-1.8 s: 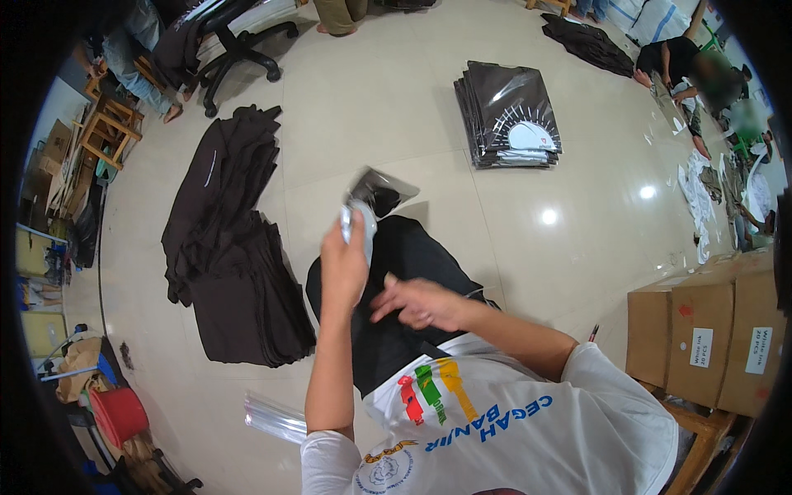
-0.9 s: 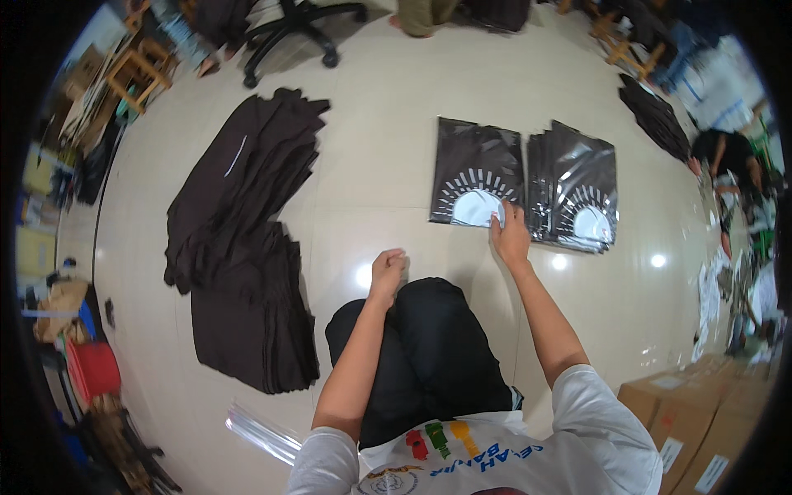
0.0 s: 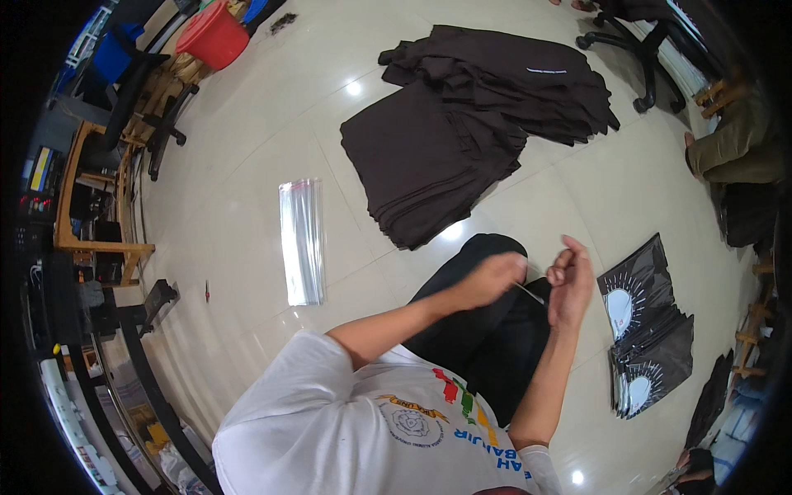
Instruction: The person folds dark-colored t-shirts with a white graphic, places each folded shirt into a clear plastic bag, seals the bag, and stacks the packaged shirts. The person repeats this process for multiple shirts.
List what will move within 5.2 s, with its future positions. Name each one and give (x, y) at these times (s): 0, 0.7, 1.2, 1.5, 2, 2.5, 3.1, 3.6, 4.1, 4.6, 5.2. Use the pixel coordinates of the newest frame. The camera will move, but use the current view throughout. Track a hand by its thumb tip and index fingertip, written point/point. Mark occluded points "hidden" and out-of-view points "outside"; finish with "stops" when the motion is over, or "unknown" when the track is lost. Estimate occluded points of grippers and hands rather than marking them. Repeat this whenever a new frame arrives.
stack of folded dark shirts: (427, 163) (427, 163) (429, 161) (424, 164) (420, 189) (431, 181) (744, 207) (713, 231) stops
pile of unfolded dark t-shirts: (514, 77) (514, 77) (514, 77) (514, 77) (514, 77) (514, 77) (514, 77) (514, 77) (515, 80) (450, 141) (436, 173)
left hand: (524, 265)/(522, 277) (292, 218)/(283, 201) (388, 168)/(395, 183) (389, 172)/(401, 179) (361, 190)/(384, 186) (395, 239)/(397, 182) (749, 177)/(732, 162) (505, 119)/(498, 134) (484, 89)/(486, 90) (370, 146)/(382, 145) (432, 187)/(440, 164)
right hand: (583, 251)/(567, 241) (531, 311)/(531, 309) (536, 305)/(535, 305) (540, 280)/(539, 279) (494, 233)/(488, 231) (469, 232)/(451, 217) (746, 253)/(747, 235) (593, 306)/(590, 299) (558, 400)/(558, 396) (533, 395)/(533, 390) (550, 401)/(556, 396)

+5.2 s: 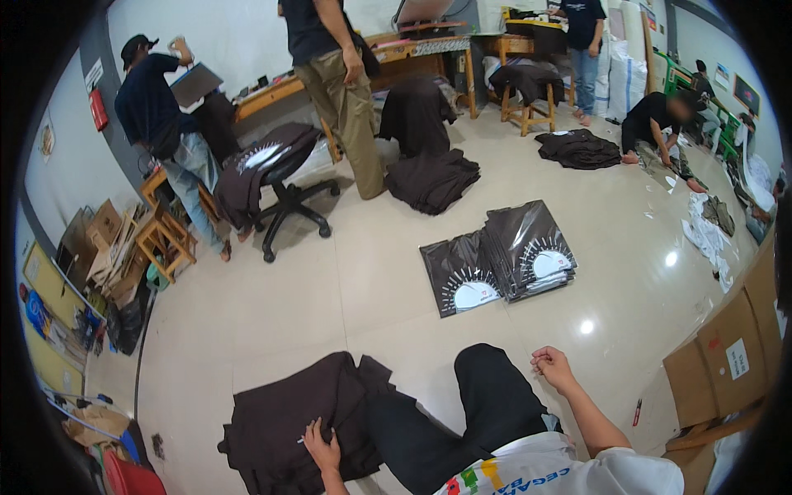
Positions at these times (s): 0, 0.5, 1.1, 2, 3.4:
dark t-shirt with white graphic: (295, 402) (304, 404) (415, 434) (598, 279) (566, 288)
left hand: (332, 433)/(317, 421) (258, 418)/(254, 416) (414, 370)/(387, 365) (408, 351)/(403, 309) (221, 387)/(171, 339)
right hand: (539, 362)/(535, 357) (520, 338)/(548, 301) (453, 481)/(472, 366) (731, 116)/(728, 82) (759, 136)/(747, 105)

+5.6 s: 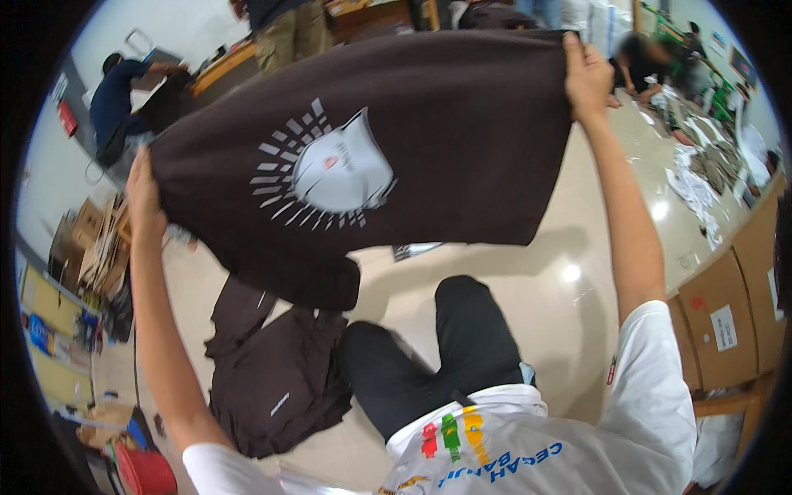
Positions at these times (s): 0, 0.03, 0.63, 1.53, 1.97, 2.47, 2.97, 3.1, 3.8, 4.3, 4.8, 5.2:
dark t-shirt with white graphic: (371, 155) (368, 156) (394, 224) (435, 361) (422, 359) (419, 358) (421, 352) (424, 351) (434, 363) (431, 369) (423, 356) (431, 366)
left hand: (141, 149)/(157, 145) (146, 147)/(160, 144) (207, 244)/(222, 253) (327, 424)/(325, 436) (353, 409)/(344, 403) (400, 386)/(377, 369) (380, 381)/(366, 363) (373, 373)/(361, 354) (338, 321)/(348, 333) (344, 311)/(349, 325) (325, 309)/(330, 307) (337, 406)/(342, 407)
right hand: (569, 39)/(562, 54) (568, 37)/(561, 51) (544, 119)/(545, 134) (570, 303)/(578, 307) (506, 309)/(508, 305) (389, 346)/(399, 343) (378, 388)/(369, 362) (384, 380)/(380, 355) (429, 264)/(432, 265) (611, 288)/(616, 290) (468, 271)/(468, 269) (529, 297)/(526, 288)

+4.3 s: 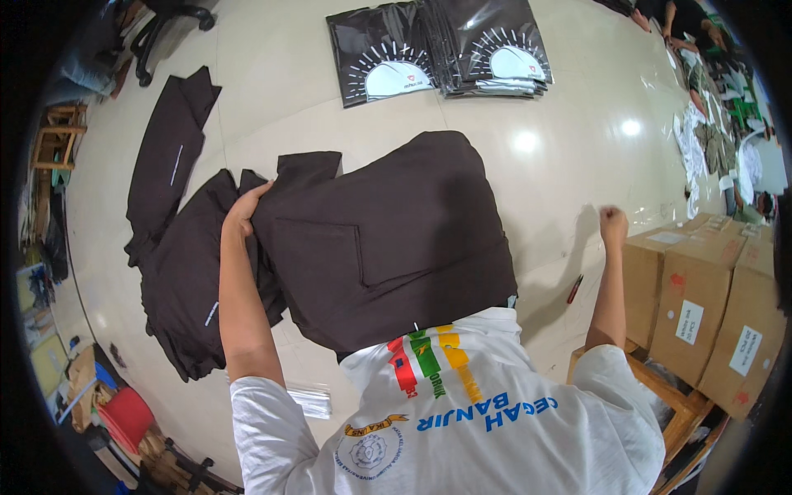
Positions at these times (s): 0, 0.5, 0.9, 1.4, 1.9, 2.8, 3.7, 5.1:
dark t-shirt with white graphic: (386, 245) (379, 237) (391, 260) (375, 262) (377, 264) (385, 257) (400, 265) (389, 252)
left hand: (279, 173)/(287, 188) (252, 181)/(260, 174) (276, 314)/(282, 315) (339, 343)/(331, 330) (316, 341)/(314, 332) (250, 256)/(252, 249) (254, 344)/(262, 327) (261, 233)/(252, 229)
right hand: (606, 211)/(609, 215) (454, 135)/(452, 131) (526, 194)/(527, 183) (386, 314)/(375, 299) (408, 309)/(391, 304) (507, 217)/(504, 207) (570, 234)/(566, 240) (520, 227)/(520, 225)

